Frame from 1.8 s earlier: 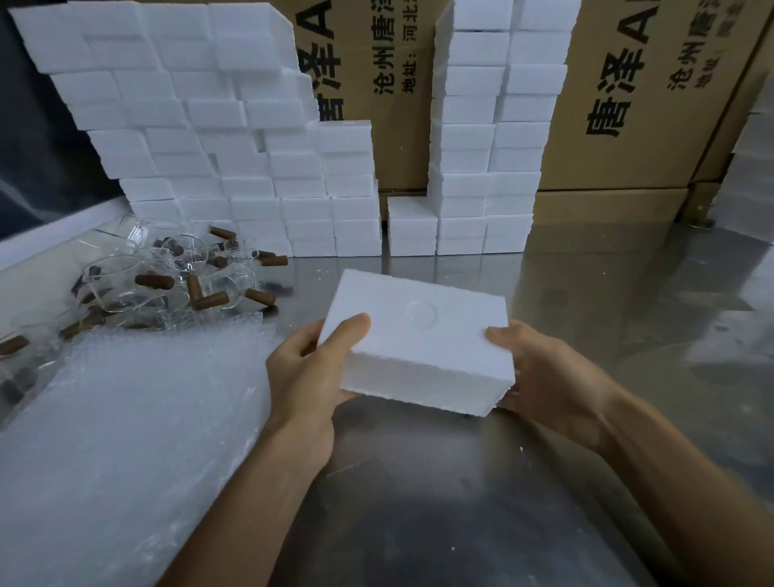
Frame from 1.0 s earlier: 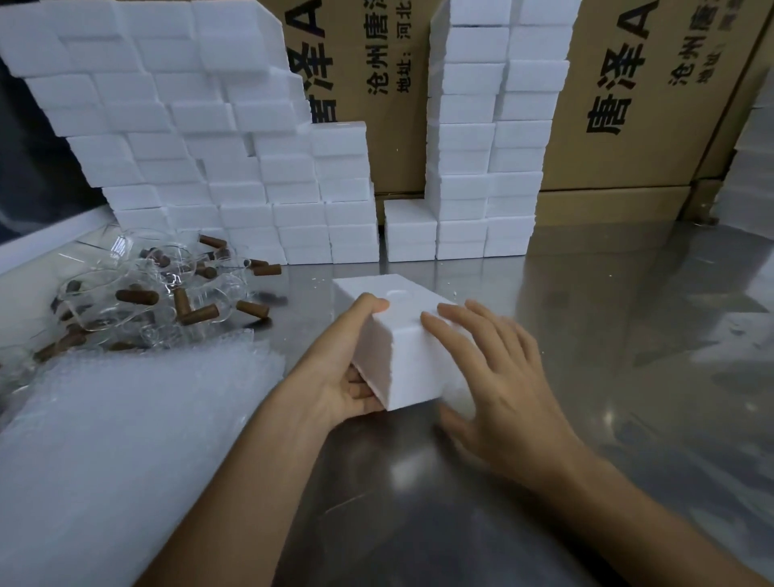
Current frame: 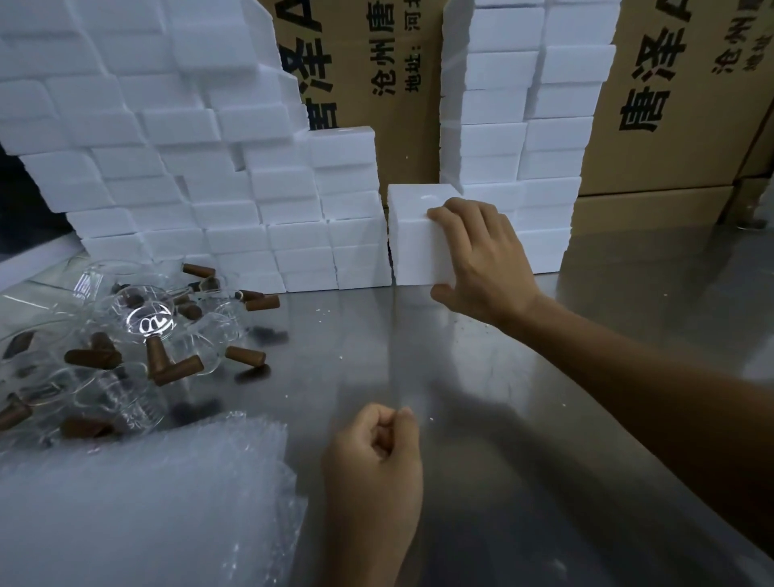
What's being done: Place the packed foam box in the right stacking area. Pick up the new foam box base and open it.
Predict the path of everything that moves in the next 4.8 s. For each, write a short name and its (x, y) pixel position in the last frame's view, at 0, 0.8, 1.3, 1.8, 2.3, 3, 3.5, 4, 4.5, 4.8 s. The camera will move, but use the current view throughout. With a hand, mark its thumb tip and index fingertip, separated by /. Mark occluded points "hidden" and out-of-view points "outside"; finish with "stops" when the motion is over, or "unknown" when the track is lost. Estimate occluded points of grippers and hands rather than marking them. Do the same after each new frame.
closed white foam box: (426, 232) (421, 221) (418, 210) (418, 208) (426, 207) stops
white foam box lid: (342, 145) (342, 145) (342, 145) (342, 145) (342, 145) (329, 133) (350, 129) (390, 199) (426, 368) (424, 395)
white foam box base: (346, 178) (346, 178) (346, 178) (346, 178) (346, 178) (333, 163) (351, 163) (384, 241) (419, 407) (430, 441)
left hand: (406, 410)/(403, 435) (416, 416)/(412, 441) (421, 418)/(415, 436) (423, 419)/(420, 438) (425, 419)/(421, 420) (435, 426)/(419, 421) (421, 411)/(412, 448) (399, 407)/(395, 412) (314, 394)/(279, 382) (325, 400)/(332, 397)
right hand: (430, 291)/(438, 217) (442, 266)/(432, 205) (438, 246)/(431, 189) (430, 235)/(428, 183) (342, 196)/(339, 108) (346, 181)/(338, 109) (370, 184)/(363, 108) (426, 287)/(454, 186) (497, 434)/(519, 336) (510, 441)/(509, 349)

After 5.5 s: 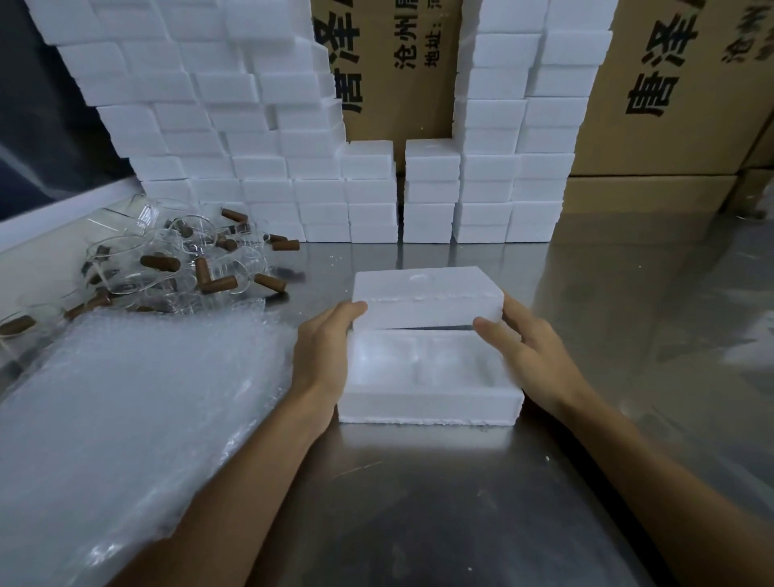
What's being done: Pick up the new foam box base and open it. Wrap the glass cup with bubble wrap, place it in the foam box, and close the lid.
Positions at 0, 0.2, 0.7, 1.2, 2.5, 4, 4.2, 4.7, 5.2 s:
white foam box lid: (426, 298) (423, 308) (416, 315) (410, 319) hidden (383, 339) stops
glass cup with wooden handle: (242, 271) (242, 271) (242, 271) (242, 271) (243, 271) (368, 266) (381, 288) (400, 311) (378, 325)
left hand: (369, 301)/(376, 315) (371, 300)/(372, 328) (357, 319)/(354, 309) (349, 318)/(355, 329) (369, 319)/(358, 317) (367, 305)/(365, 333) (359, 311)/(351, 310) (414, 351)/(390, 279) (403, 357)/(367, 284)
right hand: (480, 321)/(469, 288) (477, 315)/(464, 320) (477, 320)/(482, 337) (473, 325)/(468, 319) (267, 292)/(292, 282) (425, 263)/(430, 298) (449, 270)/(433, 308) (480, 281)/(447, 312) (394, 366)/(415, 277)

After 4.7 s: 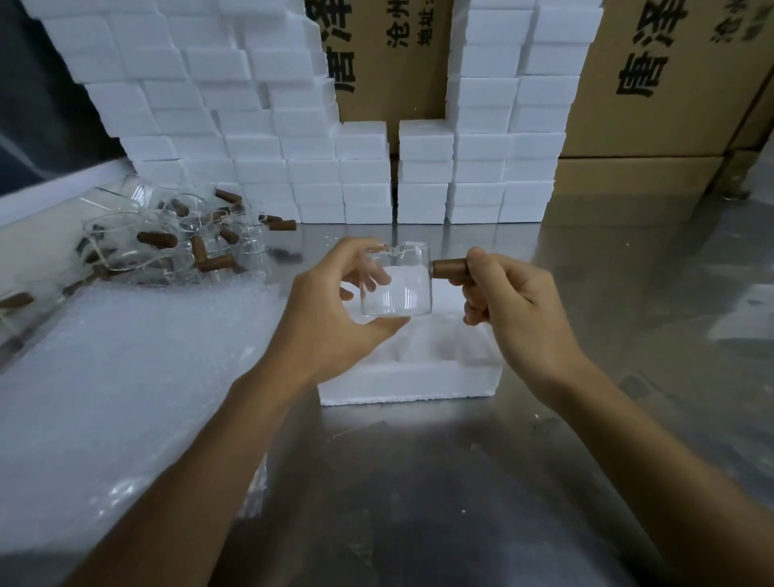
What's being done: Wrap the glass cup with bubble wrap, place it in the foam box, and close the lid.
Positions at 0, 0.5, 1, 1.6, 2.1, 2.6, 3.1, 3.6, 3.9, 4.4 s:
glass cup with wooden handle: (397, 280) (376, 297) (394, 298) (425, 276) (421, 279) (462, 256) (486, 260) (463, 261) (479, 263) (454, 267)
bubble wrap sheet: (139, 393) (139, 393) (139, 393) (139, 393) (138, 364) (225, 186) (299, 266) (325, 282) (349, 283) (356, 278)
left hand: (411, 317)/(387, 248) (401, 321)/(364, 252) (405, 328)/(371, 241) (296, 314)/(286, 253) (251, 318)/(246, 279) (299, 248)/(325, 235) (355, 288)/(340, 283) (340, 271)/(334, 279) (368, 291)/(342, 272) (393, 274)/(385, 293)
right hand: (473, 247)/(441, 278) (392, 329)/(411, 243) (409, 321)/(431, 248) (431, 307)/(459, 237) (423, 316)/(449, 242) (441, 290)/(495, 236) (449, 296)/(501, 267) (433, 282)/(434, 274) (452, 275)/(484, 289) (432, 280)/(436, 281)

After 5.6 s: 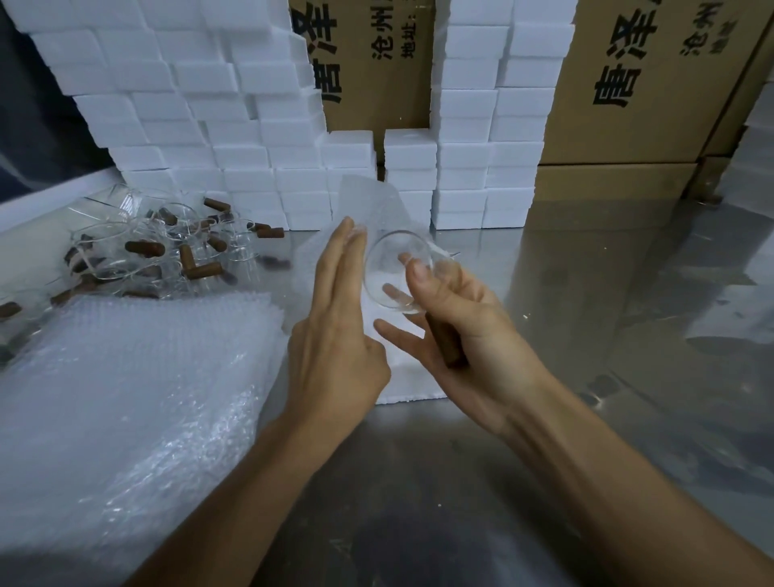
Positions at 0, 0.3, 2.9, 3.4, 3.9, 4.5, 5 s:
glass cup with wooden handle: (403, 271) (408, 314) (378, 323) (374, 317) (335, 298) (367, 302) (391, 322)
bubble wrap sheet: (353, 260) (348, 256) (427, 347) (421, 351) (386, 302) (405, 245) (416, 250)
left hand: (364, 340)/(363, 226) (370, 351)/(386, 232) (406, 288)/(355, 289) (395, 302)/(410, 291) (348, 260)/(374, 261) (379, 286)/(367, 264) (397, 264)/(395, 264)
right hand: (398, 271)/(407, 282) (382, 307)/(376, 289) unknown

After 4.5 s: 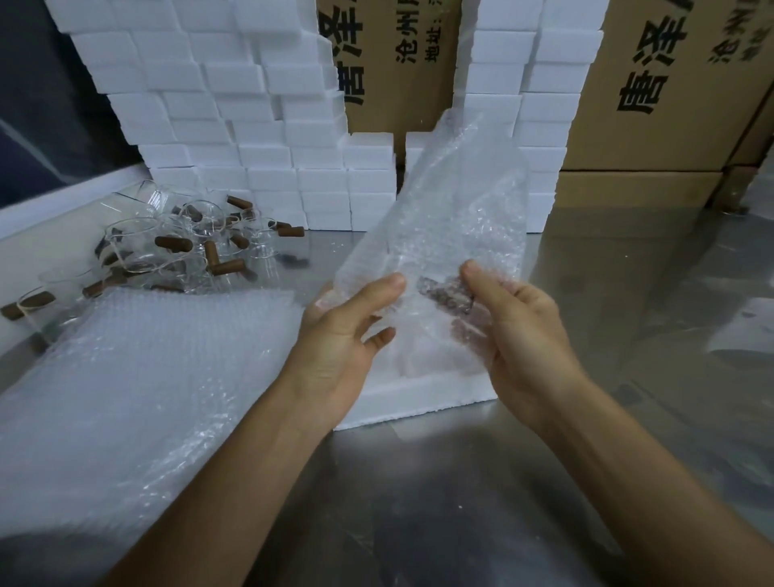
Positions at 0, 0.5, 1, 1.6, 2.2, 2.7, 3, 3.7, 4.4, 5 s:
glass cup with wooden handle: (393, 303) (417, 323) (409, 332) (377, 335) (389, 336) (414, 330) (422, 329) (437, 338) (416, 317) (407, 335)
bubble wrap sheet: (438, 248) (449, 254) (426, 260) (393, 269) (397, 302) (410, 297) (415, 305) (437, 330) (424, 301) (407, 323)
left hand: (408, 287)/(394, 266) (428, 267)/(422, 266) (349, 254)/(382, 264) (334, 254)/(369, 259) (347, 251)/(385, 250) (368, 274)/(362, 223) (359, 288)/(373, 276) (418, 331)/(418, 368) (459, 289)/(427, 278) (450, 344)/(431, 296)
right hand: (462, 263)/(447, 273) (478, 264)/(472, 281) (471, 268)/(468, 294) (419, 306)/(438, 232) (447, 277)/(472, 338) (469, 274)/(504, 316) (476, 268)/(502, 316) (486, 253)/(502, 309) (457, 257)/(444, 284) (431, 306)/(409, 294)

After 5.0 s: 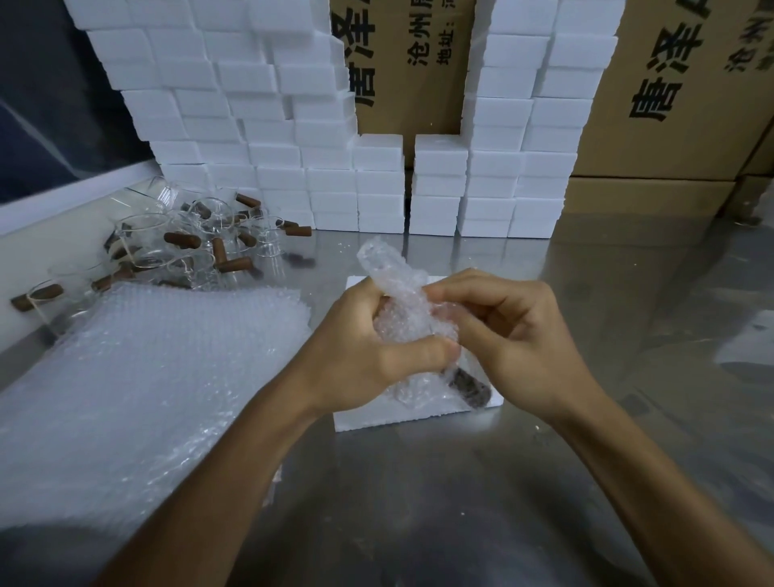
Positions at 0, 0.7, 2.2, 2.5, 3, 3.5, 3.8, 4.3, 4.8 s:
glass cup with wooden handle: (414, 339) (409, 345) (412, 315) (443, 305) (443, 321) (420, 291) (419, 287) (418, 291) (423, 293)
bubble wrap sheet: (414, 327) (409, 342) (415, 313) (446, 303) (448, 323) (425, 291) (425, 287) (422, 288) (429, 289)
left hand: (456, 349)/(439, 300) (441, 374)/(422, 297) (391, 249)/(422, 281) (402, 289)/(428, 283) (419, 311)/(439, 314) (412, 288)/(415, 287) (406, 274)/(417, 278) (407, 316)/(401, 262) (433, 337)/(411, 254)
right hand: (438, 310)/(416, 297) (388, 354)/(415, 389) (399, 358)/(425, 300) (414, 351)/(426, 289) (447, 348)/(410, 320) (452, 292)/(431, 283) (484, 264)/(448, 267) (462, 279)/(446, 279) (492, 259)/(473, 282)

